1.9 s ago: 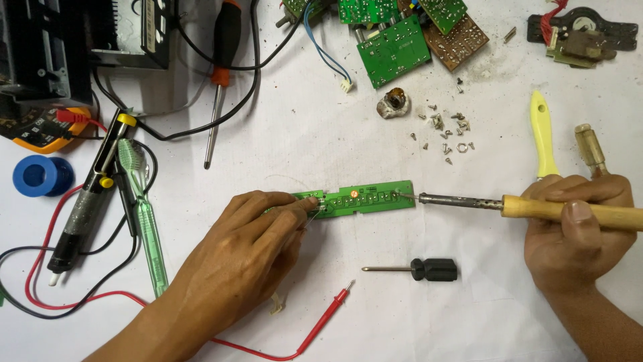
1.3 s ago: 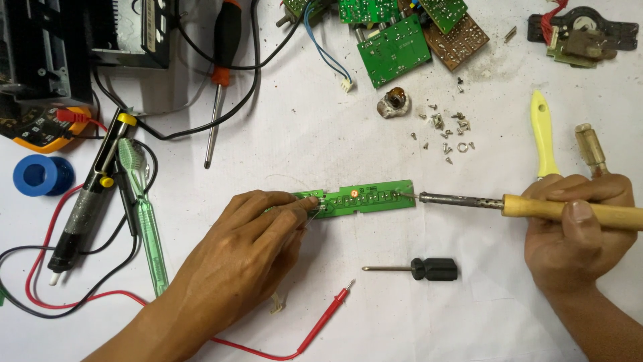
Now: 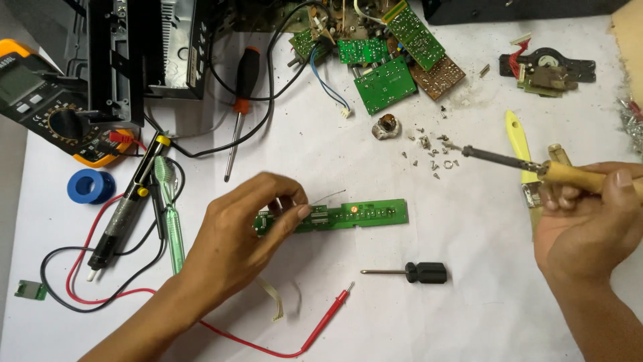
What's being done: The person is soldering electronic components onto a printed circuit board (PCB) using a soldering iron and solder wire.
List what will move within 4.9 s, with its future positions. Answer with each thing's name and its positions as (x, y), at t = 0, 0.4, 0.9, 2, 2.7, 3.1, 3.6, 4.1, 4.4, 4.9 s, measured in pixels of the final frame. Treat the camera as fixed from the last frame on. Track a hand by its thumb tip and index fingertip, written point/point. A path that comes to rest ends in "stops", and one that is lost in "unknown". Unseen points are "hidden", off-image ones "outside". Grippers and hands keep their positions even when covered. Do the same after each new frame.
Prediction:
soldering iron with wooden handle: (563, 174) (569, 118) (504, 141) (508, 138) (579, 65) (553, 94) (516, 136) (532, 132) (511, 139) (493, 144)
thin piece of solder wire: (321, 199) (355, 134) hidden (365, 123) hidden hidden hidden hidden hidden (365, 120)
left hand: (307, 209)/(305, 203) (351, 141)/(345, 137) (359, 120)/(357, 123) (360, 127)/(357, 128) (357, 126)/(357, 127) (352, 122)/(353, 123) (359, 125)/(358, 128) (362, 131)/(354, 134) (356, 126)/(354, 127) (357, 123)/(356, 123)
right hand: (613, 176)/(591, 181) (635, 121)/(602, 128) (532, 140)/(537, 137) (544, 128)/(538, 137) (628, 65)/(602, 72) unknown

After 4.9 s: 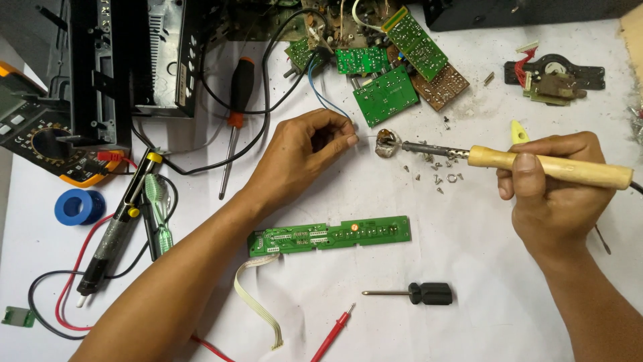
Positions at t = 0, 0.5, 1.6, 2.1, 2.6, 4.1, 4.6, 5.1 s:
right hand: (522, 149)/(532, 153) (518, 150)/(528, 154) (516, 150)/(528, 153) (518, 153)/(530, 154) (513, 153)/(523, 156) (536, 147)/(544, 151) stops

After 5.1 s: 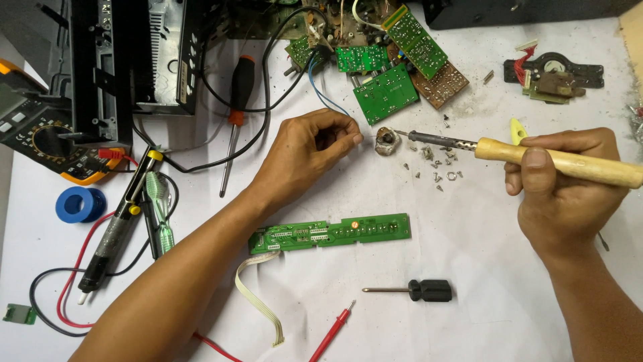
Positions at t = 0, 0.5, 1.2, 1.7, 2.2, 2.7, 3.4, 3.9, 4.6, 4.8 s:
soldering iron with wooden handle: (505, 153) (504, 154) (504, 154) (493, 158) (509, 153) stops
right hand: (534, 144)/(544, 148) (532, 147)/(539, 149) (532, 147)/(543, 148) (517, 150)/(525, 152) (540, 146)/(547, 148) stops

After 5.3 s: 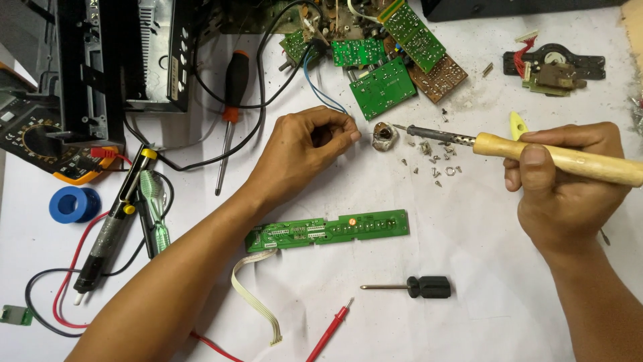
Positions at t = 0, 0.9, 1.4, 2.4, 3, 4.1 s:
soldering iron with wooden handle: (504, 149) (504, 148) (504, 148) (504, 148) (508, 148) (572, 150)
thin piece of solder wire: (364, 133) (364, 130) (365, 135) (364, 133) (363, 127) (349, 174)
left hand: (359, 135)/(357, 139) (355, 129)/(358, 135) (359, 136)/(358, 142) (357, 134)/(358, 137) (355, 127)/(356, 133) (330, 179)/(333, 176)
right hand: (534, 141)/(544, 144) (535, 143)/(544, 141) (533, 143)/(544, 141) (535, 141)/(544, 141) (539, 142)/(548, 141) (636, 148)/(615, 147)

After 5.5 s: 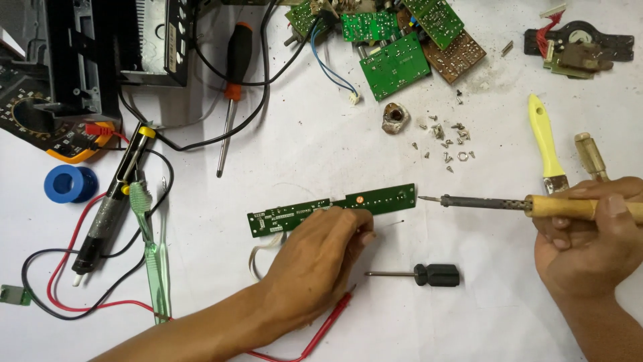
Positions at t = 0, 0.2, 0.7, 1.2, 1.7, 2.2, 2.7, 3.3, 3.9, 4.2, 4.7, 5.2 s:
soldering iron with wooden handle: (551, 207) (544, 208) (556, 206) (544, 202) (574, 184) (530, 200) (513, 219) (501, 226) stops
long narrow green circuit board: (333, 209) (324, 195) (319, 189) (320, 186) (322, 183) stops
thin piece of solder wire: (382, 226) (382, 220) (381, 201) (358, 180) (351, 190) (362, 197) stops
left hand: (366, 236)/(367, 230) (350, 215)/(348, 215) (366, 204)/(366, 201) (345, 182)/(342, 183) (335, 187)/(344, 189) (338, 198)/(347, 199) (335, 201)/(345, 201) (341, 196)/(349, 197) stops
right hand: (606, 198)/(586, 207) (599, 199)/(574, 207) (616, 195)/(591, 205) (605, 192)/(582, 201) (634, 177)/(606, 178) (579, 192)/(561, 201) (552, 211)/(551, 215) (540, 223)/(541, 218) stops

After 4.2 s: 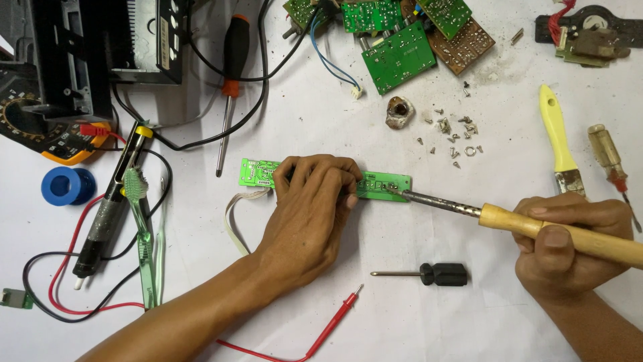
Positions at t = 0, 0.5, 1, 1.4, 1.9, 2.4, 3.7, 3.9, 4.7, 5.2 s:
right hand: (551, 221)/(551, 214) (549, 223)/(551, 214) (552, 225)/(552, 217) (549, 225)/(551, 216) (550, 224)/(554, 214) (562, 221)/(557, 216) (542, 230)/(546, 213) (542, 228)/(544, 214) (544, 232)/(547, 216) (550, 228)/(551, 217)

